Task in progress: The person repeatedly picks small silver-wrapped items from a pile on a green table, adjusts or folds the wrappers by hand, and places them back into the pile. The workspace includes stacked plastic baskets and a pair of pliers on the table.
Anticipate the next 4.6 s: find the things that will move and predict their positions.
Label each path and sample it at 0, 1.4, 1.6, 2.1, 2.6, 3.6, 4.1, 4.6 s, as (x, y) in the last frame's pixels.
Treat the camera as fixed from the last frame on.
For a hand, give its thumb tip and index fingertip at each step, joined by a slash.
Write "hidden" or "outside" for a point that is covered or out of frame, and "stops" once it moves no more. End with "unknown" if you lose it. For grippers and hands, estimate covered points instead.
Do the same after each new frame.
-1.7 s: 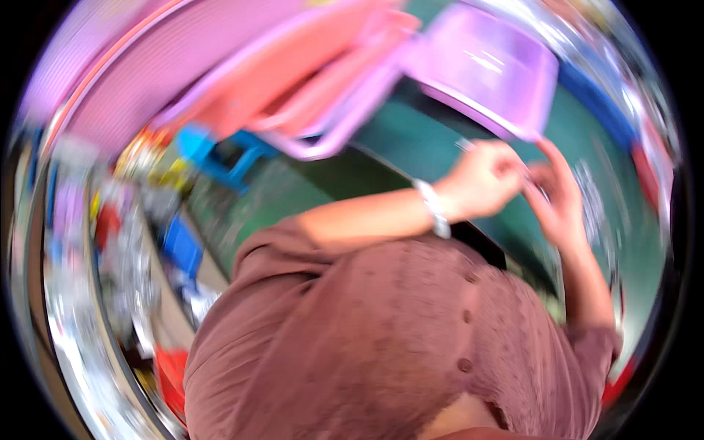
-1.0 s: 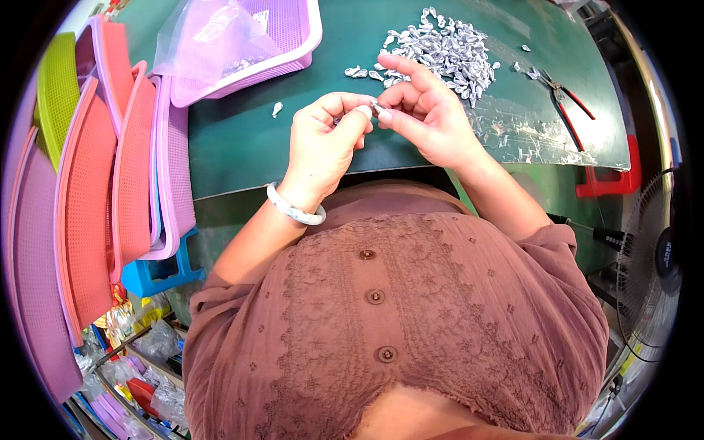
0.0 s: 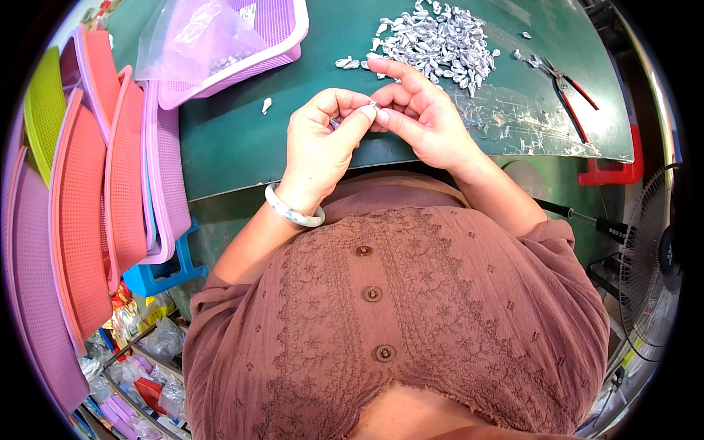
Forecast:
small silver teardrop piece: (373, 104) (374, 112) (370, 112) (367, 112) (360, 112) (368, 111) (345, 117) hidden
small silver teardrop piece: hidden hidden hidden hidden hidden hidden (379, 81) (375, 100)
left hand: (371, 109)/(372, 104) (371, 111)/(372, 108) (361, 112)/(364, 105) (356, 113)/(361, 107) (354, 111)/(363, 104) (353, 111)/(357, 103) (331, 107)/(345, 100) (336, 109)/(347, 104)
right hand: (378, 112)/(370, 68) (380, 117)/(369, 69) (377, 120)/(375, 65) (378, 120)/(378, 64) (377, 121)/(378, 61) (378, 116)/(379, 64) (396, 92)/(379, 58) (383, 107)/(373, 70)

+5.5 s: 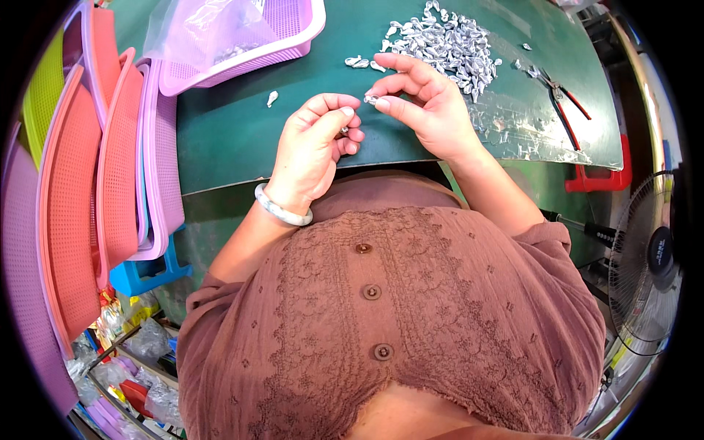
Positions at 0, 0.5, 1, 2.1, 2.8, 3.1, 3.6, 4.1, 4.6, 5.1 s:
small silver teardrop piece: (371, 100) (375, 105) (374, 106) (370, 109) (371, 108) (368, 111) (355, 113) hidden hidden hidden
small silver teardrop piece: hidden hidden hidden hidden (377, 66) (377, 66) (377, 66) (369, 88) (370, 101) (370, 115)
handful of small silver pieces: (344, 131) (337, 126) (328, 121) hidden hidden hidden (351, 134) (341, 132) (327, 131) (332, 122)
left hand: (346, 108)/(354, 104) (357, 110)/(364, 105) (359, 110)/(365, 105) (359, 107)/(364, 106) (356, 109)/(364, 107) (359, 112)/(368, 109) (355, 113)/(366, 108) (342, 112)/(357, 105) (329, 106)/(341, 103) (364, 114)/(362, 109)
right hand: (381, 103)/(376, 61) (384, 106)/(373, 67) (384, 105)/(371, 71) (380, 113)/(375, 72) (382, 115)/(383, 63) (381, 116)/(382, 65) (392, 106)/(393, 58) (391, 98)/(371, 68) (373, 111)/(346, 89) (371, 100)/(363, 68)

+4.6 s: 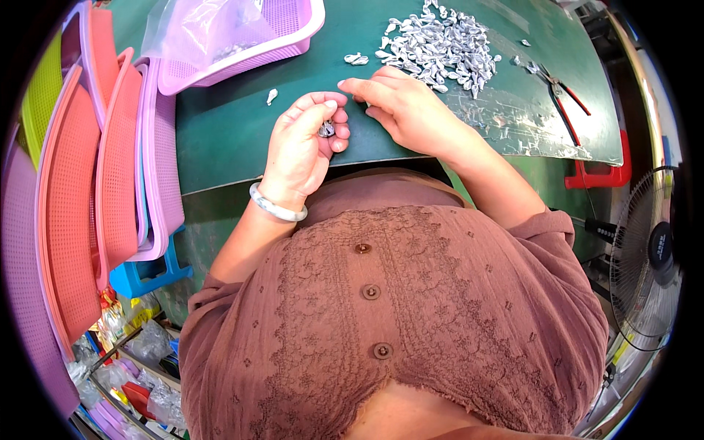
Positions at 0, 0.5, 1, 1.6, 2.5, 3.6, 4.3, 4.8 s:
small silver teardrop piece: (370, 98) (370, 112) (365, 105) (368, 110) (369, 110) (386, 110) (529, 58) (529, 58)
handful of small silver pieces: (327, 129) (332, 120) (331, 119) (334, 121) (336, 122) (345, 122) hidden hidden
left hand: (329, 103)/(340, 100) (364, 111)/(362, 106) (368, 112)/(361, 107) (367, 115)/(366, 107) (368, 114)/(370, 108) (381, 118)/(372, 114) (360, 109)/(368, 113) (363, 112)/(370, 114)
right hand: (373, 108)/(346, 86) (370, 97)/(362, 65) (378, 110)/(365, 65) (377, 114)/(370, 67) (377, 115)/(371, 67) (391, 115)/(388, 64) (539, 67)/(541, 50) (517, 60)/(511, 47)

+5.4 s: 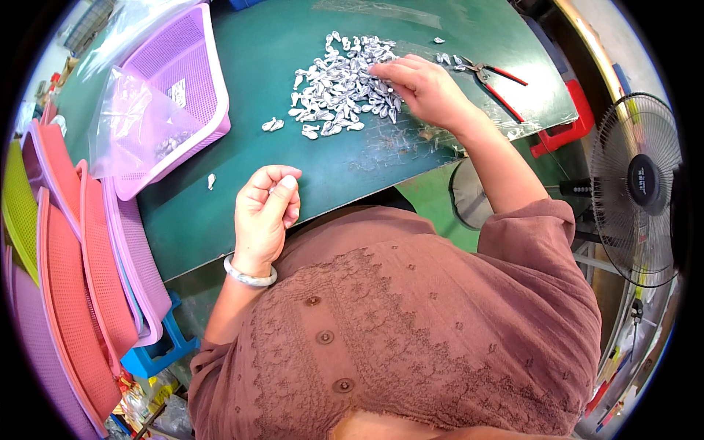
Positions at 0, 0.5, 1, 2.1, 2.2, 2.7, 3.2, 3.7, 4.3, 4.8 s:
small silver teardrop piece: hidden (378, 83) (305, 149) (295, 164) (295, 164) (296, 165) (441, 56) (408, 58) stops
small silver teardrop piece: hidden hidden hidden hidden hidden hidden hidden (325, 130) (297, 144) (293, 158)
left hand: (290, 178)/(296, 176) (292, 178)/(299, 176) (294, 163)/(297, 156) (302, 165)/(301, 156) (302, 165)/(302, 156) (300, 167)/(298, 158) (292, 158)/(297, 155) (289, 161)/(295, 158) (292, 158)/(293, 151) (296, 164)/(294, 153)
right hand: (397, 82)/(376, 69) (385, 86)/(371, 79) (322, 135)/(310, 130) (306, 153)/(291, 151) (306, 153)/(291, 151) (308, 157)/(291, 152) (447, 51)/(446, 39) (333, 130)/(317, 110) (311, 146)/(292, 113) (303, 158)/(291, 130)

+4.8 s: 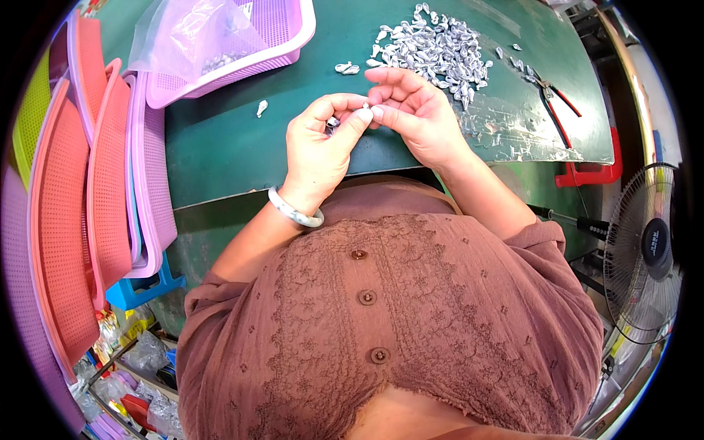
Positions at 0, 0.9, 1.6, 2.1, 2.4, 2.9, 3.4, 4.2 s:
left hand: (369, 112)/(369, 101) (369, 114)/(369, 108) (367, 114)/(364, 109) (362, 112)/(363, 105) (362, 114)/(362, 108) (358, 113)/(359, 105) (359, 114)/(361, 105) (348, 112)/(359, 112)
right hand: (376, 109)/(369, 78) (375, 111)/(363, 80) (374, 111)/(363, 82) (374, 115)/(368, 81) (372, 118)/(367, 82) (376, 110)/(372, 76) (377, 116)/(381, 65) (372, 114)/(373, 72)

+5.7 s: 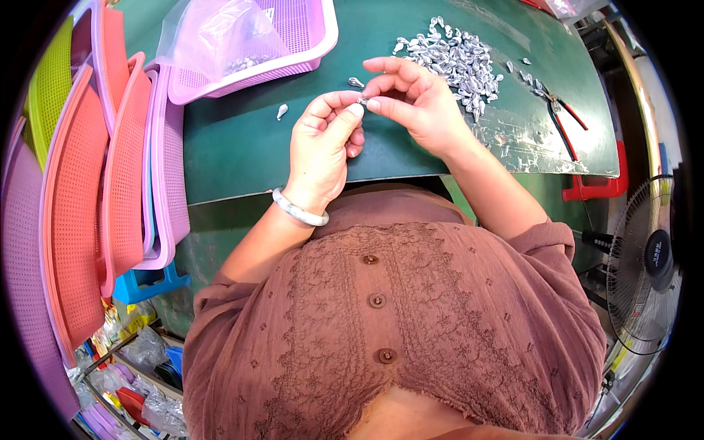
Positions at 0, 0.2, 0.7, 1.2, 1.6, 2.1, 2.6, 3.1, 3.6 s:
left hand: (358, 107)/(359, 100) (362, 110)/(364, 102) (366, 114)/(366, 104) (367, 116)/(367, 105) (364, 120)/(365, 107) (363, 121)/(364, 111) (352, 113)/(355, 112) (351, 111)/(354, 111) (357, 118)/(359, 112)
right hand: (373, 102)/(367, 71) (376, 108)/(369, 75) (374, 111)/(366, 82) (375, 112)/(367, 84) (375, 114)/(369, 83) stops

